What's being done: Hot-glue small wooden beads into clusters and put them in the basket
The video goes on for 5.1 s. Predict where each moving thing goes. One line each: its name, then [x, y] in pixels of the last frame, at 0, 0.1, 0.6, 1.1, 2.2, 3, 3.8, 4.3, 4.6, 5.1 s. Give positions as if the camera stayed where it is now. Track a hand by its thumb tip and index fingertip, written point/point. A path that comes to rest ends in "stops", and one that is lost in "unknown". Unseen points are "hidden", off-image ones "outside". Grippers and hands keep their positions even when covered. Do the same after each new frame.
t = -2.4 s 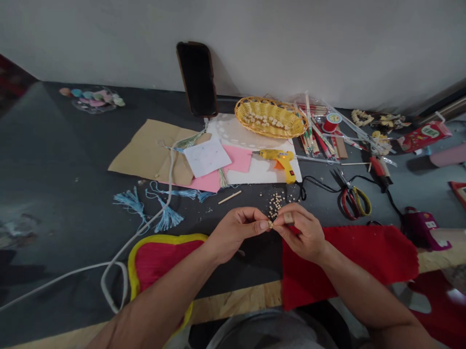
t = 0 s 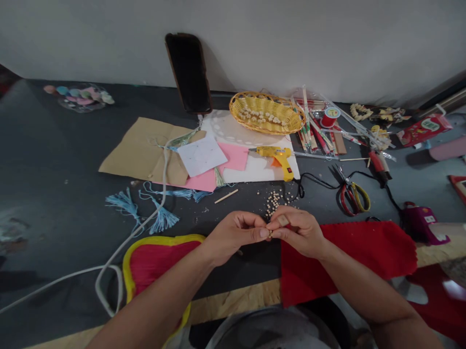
left hand: [273, 234]/[267, 241] [274, 233]/[266, 240] [273, 232]/[267, 239] [272, 233]/[267, 235] [272, 231]/[268, 234] [273, 232]/[265, 239] [272, 230]/[265, 233] [271, 229]/[265, 233] [272, 228]/[266, 234] [272, 231]/[270, 230]
right hand: [271, 235]/[267, 233] [271, 235]/[267, 232] [276, 237]/[268, 227] [271, 236]/[268, 227] [273, 233]/[270, 227] [271, 237]/[267, 230] [269, 239]/[266, 223] stops

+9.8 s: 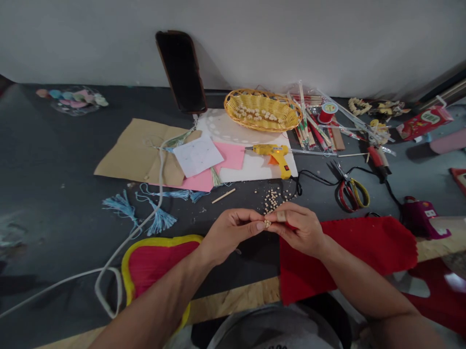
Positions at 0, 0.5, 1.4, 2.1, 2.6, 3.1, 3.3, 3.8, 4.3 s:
small wooden bead cluster: [267, 224] [266, 221] [265, 220] [267, 223] [266, 224] [265, 221] [288, 196] hidden hidden
yellow oval wicker basket: [262, 111] [262, 111] [262, 111] [262, 111] [262, 111] [262, 111] [262, 111] [261, 106] [252, 112]
left hand: [268, 225]/[268, 229] [267, 222]/[268, 225] [266, 220]/[267, 224] [267, 224]/[267, 227] [268, 227]/[263, 230] [265, 221]/[259, 225] [259, 209]/[255, 216] [230, 126]/[235, 115] [223, 128]/[230, 131]
right hand: [270, 226]/[265, 220] [277, 224]/[269, 223] [278, 226]/[270, 224] [269, 226]/[266, 221] [268, 228]/[264, 222] [271, 226]/[266, 221] [289, 204]/[284, 198] [294, 112]/[292, 112] [286, 108]/[284, 111]

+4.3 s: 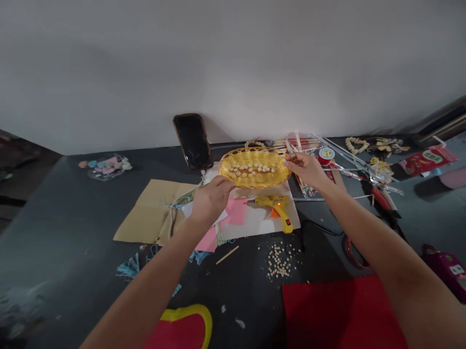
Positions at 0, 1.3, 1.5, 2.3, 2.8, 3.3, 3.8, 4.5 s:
yellow oval wicker basket: [256, 168] [245, 171] [244, 169] [251, 169] stops
left hand: [230, 187]/[236, 186] [229, 199]/[233, 196] [229, 196]/[231, 195] [242, 239]/[232, 248] [242, 288]/[244, 285] [251, 294]/[257, 288] [255, 282]/[262, 272] [261, 272]/[278, 257]
right hand: [286, 163]/[285, 163] [253, 169]/[253, 170] [260, 165]/[258, 164] [317, 267]/[307, 262] [315, 280]/[309, 279] [304, 276]/[303, 278] [296, 273]/[284, 272] [300, 270]/[282, 254]

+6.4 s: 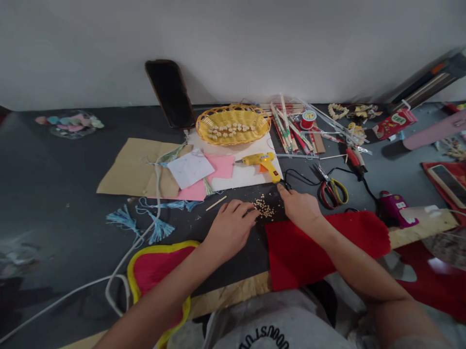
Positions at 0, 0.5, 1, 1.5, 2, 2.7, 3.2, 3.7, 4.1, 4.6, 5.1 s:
pile of loose wooden beads: [264, 208] [264, 208] [264, 208] [264, 208] [264, 208] [264, 208] [264, 208] [268, 210] [259, 208] [260, 212] [255, 213]
left hand: [252, 221]/[258, 214] [243, 224]/[250, 217] [243, 224]/[248, 218] [241, 243]/[245, 224] [232, 253]/[240, 230] [195, 236]/[200, 221] [241, 227]/[247, 212] [264, 213]/[266, 207] [235, 212]/[248, 204] [252, 216]/[256, 207] [236, 223]/[243, 214]
right hand: [288, 200]/[280, 186] [286, 202]/[285, 202] [314, 211]/[315, 222] [274, 226]/[275, 233] [247, 224]/[245, 227] [297, 229]/[302, 244] [319, 261]/[315, 265] [285, 219]/[282, 217] [274, 203]/[264, 197] [273, 217]/[269, 211] [287, 199]/[285, 187]

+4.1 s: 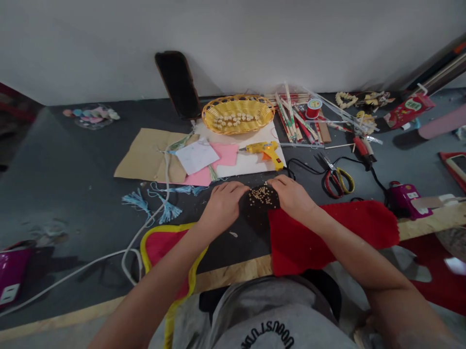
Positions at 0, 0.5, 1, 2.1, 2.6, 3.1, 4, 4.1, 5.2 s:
left hand: [237, 197]/[250, 191] [254, 203]/[258, 194] [238, 207]/[245, 200] [241, 194]/[246, 188] [238, 198]/[237, 203] [251, 215]/[255, 202] [244, 203]/[249, 186] [247, 206]/[249, 189] [245, 205]/[250, 198]
right hand: [276, 191]/[266, 185] [275, 204]/[271, 198] [289, 187]/[288, 176] [267, 200]/[259, 191] [277, 195]/[283, 198] [279, 193]/[271, 193] [278, 194]/[272, 178] [276, 196]/[268, 187] [270, 206]/[271, 209]

